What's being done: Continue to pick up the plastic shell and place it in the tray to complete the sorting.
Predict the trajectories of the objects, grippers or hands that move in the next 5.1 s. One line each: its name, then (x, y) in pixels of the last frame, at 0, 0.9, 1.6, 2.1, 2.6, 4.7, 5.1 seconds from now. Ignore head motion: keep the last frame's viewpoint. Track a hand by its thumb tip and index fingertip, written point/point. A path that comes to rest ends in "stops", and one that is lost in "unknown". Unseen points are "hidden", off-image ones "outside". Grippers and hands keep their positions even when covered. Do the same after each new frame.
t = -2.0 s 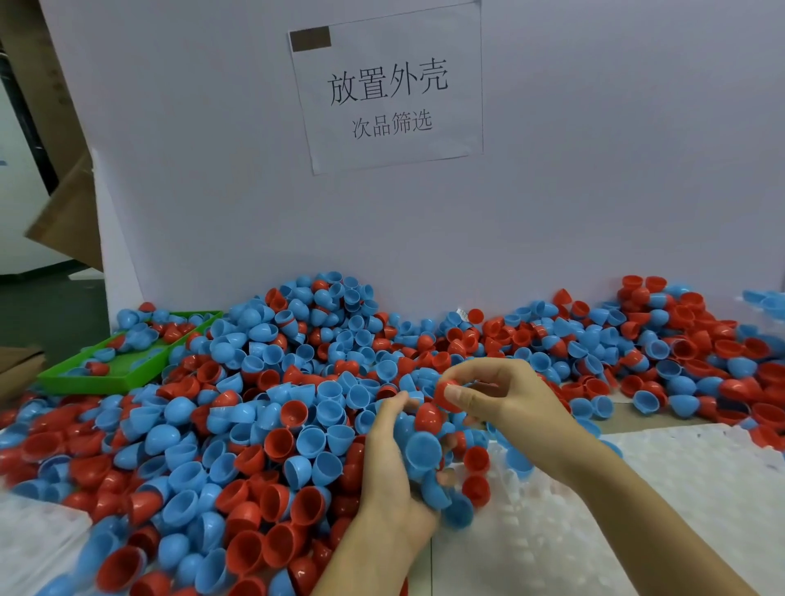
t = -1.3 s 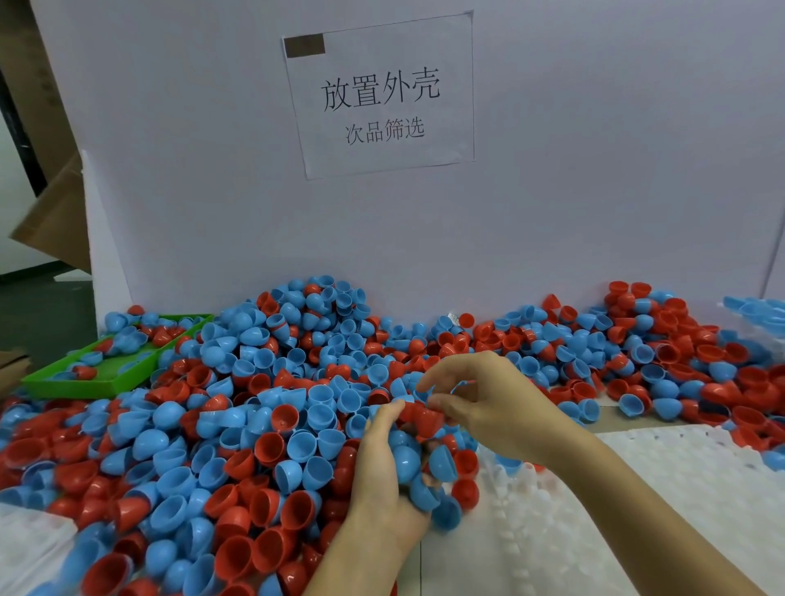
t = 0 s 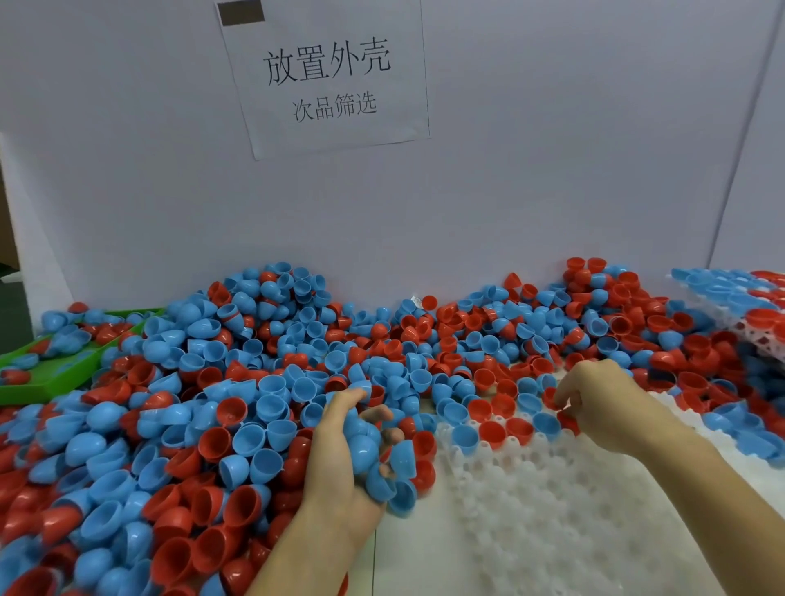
handful of mostly blue shells: (378, 461) (358, 452) (367, 455) (368, 457) (374, 453) hidden (384, 463)
blue plastic shell: hidden (401, 396) (365, 387) hidden hidden hidden hidden
blue plastic shell: hidden hidden hidden hidden (369, 408) (381, 419) (403, 394)
left hand: (374, 386)/(386, 397) (366, 388)/(373, 397) (363, 385)/(384, 397) (362, 384)/(382, 400) (363, 373)/(410, 412) unknown
right hand: (572, 415)/(549, 401) (386, 393)/(381, 390) (334, 439)/(316, 436) (336, 385)/(311, 359) (393, 418)/(369, 393) (368, 398)/(370, 415) (395, 379)/(393, 384)

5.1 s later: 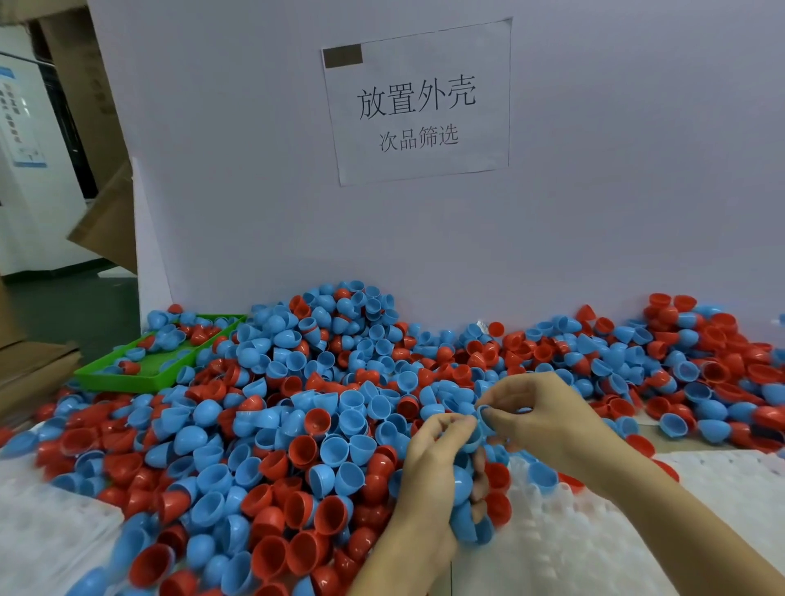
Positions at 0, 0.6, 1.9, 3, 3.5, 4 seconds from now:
handful of mostly blue shells: (464, 492) (465, 511) hidden (483, 505) (467, 489) (493, 497)
blue plastic shell: (483, 424) (488, 418) (680, 474) (674, 464) (681, 468) (690, 472)
left hand: (473, 419)/(476, 430) (471, 410)/(470, 416) (524, 492)/(501, 500) (489, 441)/(512, 463) (468, 461)/(472, 427) (491, 404)/(517, 428)
right hand: (475, 408)/(474, 412) (484, 400)/(486, 417) (678, 463)/(674, 455) (681, 458)/(670, 453) (517, 432)/(510, 437) (492, 452)/(483, 420)

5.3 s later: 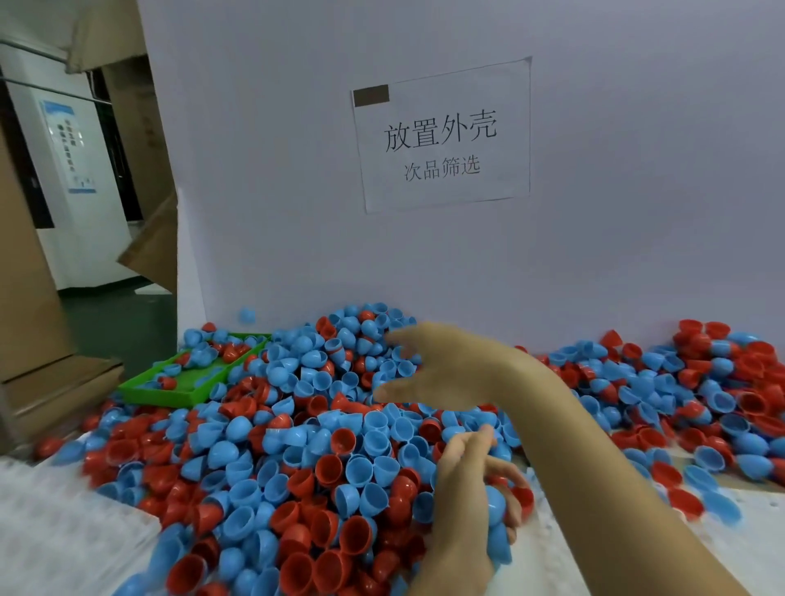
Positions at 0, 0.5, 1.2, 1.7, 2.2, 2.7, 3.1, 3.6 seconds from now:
handful of mostly blue shells: (497, 519) (479, 506) hidden hidden hidden hidden hidden hidden
blue plastic shell: hidden (466, 490) (559, 468) (561, 466) (553, 474) (562, 485) (637, 445) (747, 501)
left hand: (489, 431)/(504, 449) (465, 436)/(475, 448) (537, 446)/(519, 437) (538, 466)/(525, 434) (571, 488)/(565, 457) (549, 459)/(543, 452) (546, 459)/(540, 459) (539, 463)/(534, 461)

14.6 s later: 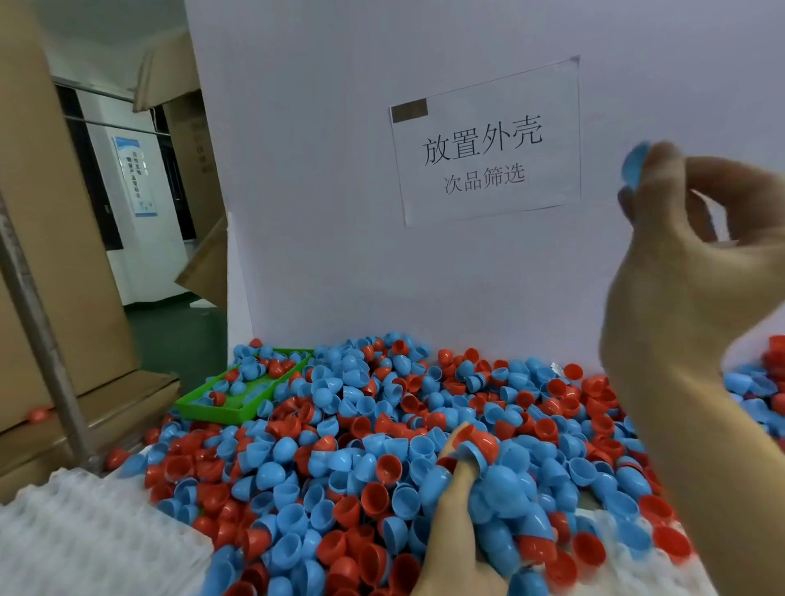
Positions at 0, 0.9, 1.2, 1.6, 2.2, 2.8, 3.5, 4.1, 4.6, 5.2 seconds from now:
handful of blue and red shells: hidden hidden (542, 530) (548, 532) (546, 535) (553, 542) (541, 534) (542, 535) (541, 534) (520, 520)
red plastic shell: hidden hidden (545, 470) (554, 472) (608, 465) (609, 492) (605, 510) (618, 522) (618, 522) (645, 499)

